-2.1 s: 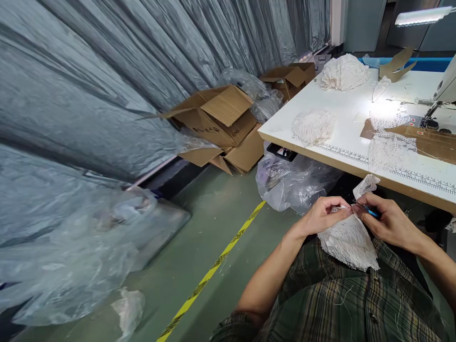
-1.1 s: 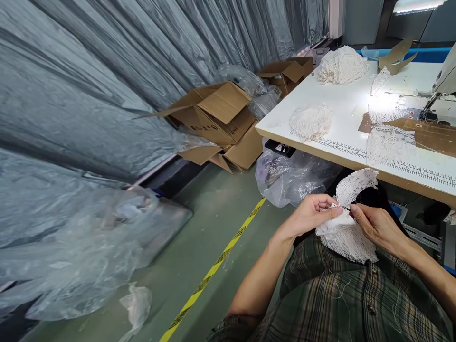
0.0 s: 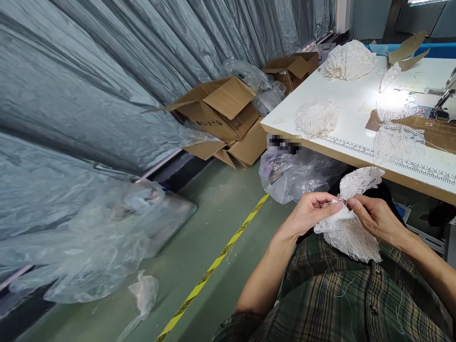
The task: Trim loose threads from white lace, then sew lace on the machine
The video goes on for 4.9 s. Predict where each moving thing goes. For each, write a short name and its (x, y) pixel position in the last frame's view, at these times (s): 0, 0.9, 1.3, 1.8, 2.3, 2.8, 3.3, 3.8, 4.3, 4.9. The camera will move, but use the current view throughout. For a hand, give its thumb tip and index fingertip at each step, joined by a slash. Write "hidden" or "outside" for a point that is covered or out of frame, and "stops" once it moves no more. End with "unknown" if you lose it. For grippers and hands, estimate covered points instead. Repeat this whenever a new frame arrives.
blue-handled thread snips: (346, 201) (350, 197) (355, 198) (365, 203) (368, 214) (380, 207) (389, 193) (428, 213) (446, 221) (424, 225)
white lace piece: (335, 218) (336, 220) (336, 221) (336, 224) (337, 224) (348, 227) hidden hidden hidden hidden
white lace piece: (360, 181) (360, 181) (360, 181) (360, 181) (360, 181) (364, 179) (367, 194) (387, 194) (398, 197) (395, 194)
left hand: (347, 206)/(344, 207) (345, 201)/(342, 201) (347, 204)/(343, 205) (352, 207)/(345, 211) (354, 207)/(350, 210) (351, 181)/(350, 179) (365, 206)/(363, 198) (406, 195)/(393, 193) (424, 204)/(409, 199) (427, 209)/(404, 206)
right hand: (346, 200)/(357, 217) (351, 193)/(352, 213) (350, 205)/(350, 214) (345, 205)/(348, 210) (347, 221)/(352, 214) (366, 207)/(365, 206) (368, 191)/(373, 204) (401, 209)/(396, 211) (425, 211)/(406, 219) (438, 217)/(403, 231)

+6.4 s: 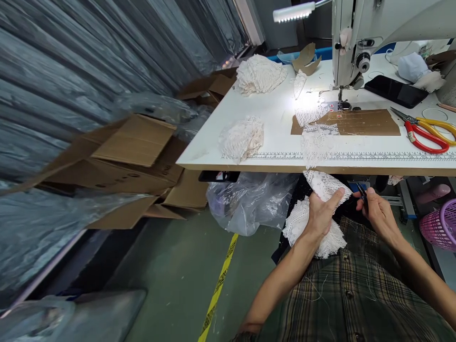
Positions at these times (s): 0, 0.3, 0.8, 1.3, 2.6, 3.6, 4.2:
blue-handled thread snips: (364, 197) (358, 199) (363, 198) (357, 200) (349, 190) (315, 186) (312, 186)
white lace piece: (327, 186) (327, 186) (326, 187) (324, 185) (319, 192) (295, 209) (291, 211)
left hand: (349, 187)/(340, 188) (350, 189)/(340, 191) (347, 191)/(338, 193) (349, 192)/(339, 194) (334, 199)/(329, 188) (308, 188)/(312, 191) (303, 192)/(308, 199)
right hand: (367, 187)/(352, 201) (361, 190)/(354, 212) (351, 194)/(348, 198) (360, 194)/(350, 209) (328, 195)/(335, 196) (311, 183)/(326, 199) (305, 195)/(317, 200)

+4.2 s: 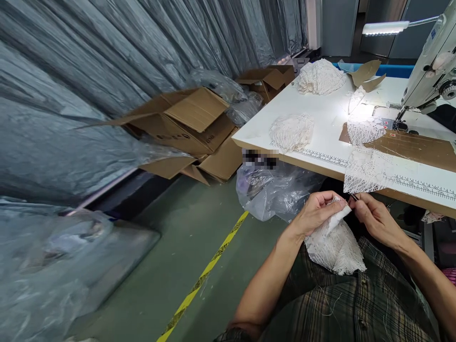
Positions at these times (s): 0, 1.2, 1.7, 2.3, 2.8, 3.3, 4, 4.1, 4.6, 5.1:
blue-handled thread snips: (355, 198) (376, 213) (356, 196) (347, 192) (351, 195) (348, 206) (362, 236) (366, 227) (404, 206) (367, 194)
white lace piece: (335, 217) (332, 240) hidden hidden hidden hidden hidden hidden hidden hidden
white lace piece: (366, 169) (351, 218) (333, 208) (329, 212) (331, 215) (331, 227) (335, 240) (338, 242) (332, 241) hidden
white lace piece: (364, 131) (364, 131) (364, 131) (364, 131) (364, 131) (364, 131) (364, 131) (364, 131) (357, 173) (334, 207)
left hand: (350, 202)/(345, 209) (344, 182)/(356, 191) (349, 195)/(344, 198) (346, 195)/(341, 200) (347, 198)/(342, 203) (347, 204)/(341, 212) (342, 219)/(341, 211) (341, 223)/(342, 211) (342, 182)/(334, 196) (332, 201)/(329, 204)
right hand: (349, 205)/(353, 213) (352, 215)/(354, 220) (359, 190)/(360, 213) (346, 191)/(355, 210) (347, 202)/(348, 213) (350, 200)/(353, 221) (343, 234)/(354, 238) (349, 226)/(358, 232) (374, 203)/(380, 215) (338, 196)/(340, 194)

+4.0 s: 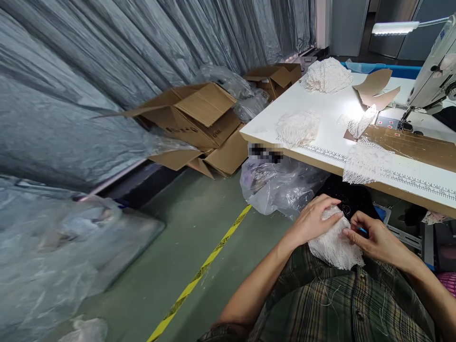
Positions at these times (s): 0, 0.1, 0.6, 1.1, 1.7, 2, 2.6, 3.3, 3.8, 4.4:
blue-handled thread snips: (362, 231) (366, 222) (404, 201) (368, 190) (354, 189) (345, 187) (356, 221) (345, 187) (381, 186) (370, 184)
white lace piece: (367, 161) (367, 161) (360, 169) (336, 199) (337, 195) (335, 198) (334, 229) (333, 230) hidden hidden
white lace piece: (362, 123) (362, 123) (362, 123) (362, 123) (362, 123) (362, 123) (362, 123) (362, 123) (353, 150) (343, 180)
left hand: (342, 215)/(342, 207) (342, 219)/(343, 207) (345, 177)/(336, 191) (334, 194)/(331, 198) (346, 187)/(341, 190) (344, 187)/(340, 193) (345, 204)/(342, 200) (331, 189)/(330, 190) (344, 180)/(343, 179) (322, 172)/(328, 178)
right hand: (343, 228)/(354, 233) (349, 220)/(358, 227) (375, 197)/(380, 211) (340, 190)/(342, 190) (355, 186)/(351, 204) (343, 183)/(354, 203) (337, 224)/(349, 227) (343, 180)/(343, 201) (361, 180)/(360, 190) (347, 188)/(344, 189)

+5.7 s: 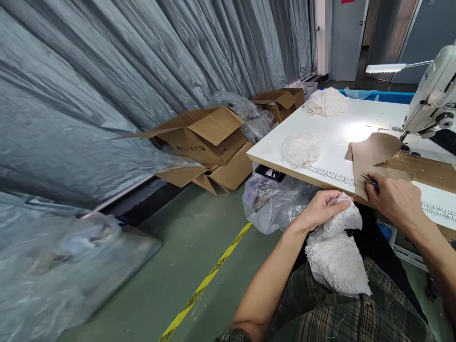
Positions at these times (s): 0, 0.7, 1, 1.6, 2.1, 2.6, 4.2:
blue-handled thread snips: (371, 181) (359, 201) (360, 203) (368, 204) (358, 216) (363, 258) hidden
stack of white lace pieces: (338, 264) (338, 264) (338, 264) (338, 264) (338, 264) (340, 269) (297, 144)
white lace piece: (343, 215) (343, 213) (340, 212) (344, 226) (343, 226) (341, 252) hidden
left hand: (357, 204)/(354, 204) (363, 202)/(350, 210) (359, 202)/(349, 209) (361, 214)/(352, 222) (358, 216)/(350, 224) (350, 246)/(345, 222) (305, 131)/(301, 129)
right hand: (366, 182)/(369, 181) (359, 198)/(365, 220) (360, 199)/(359, 217) (368, 208)/(358, 218) (360, 214)/(360, 232) (347, 261)/(359, 262) unknown

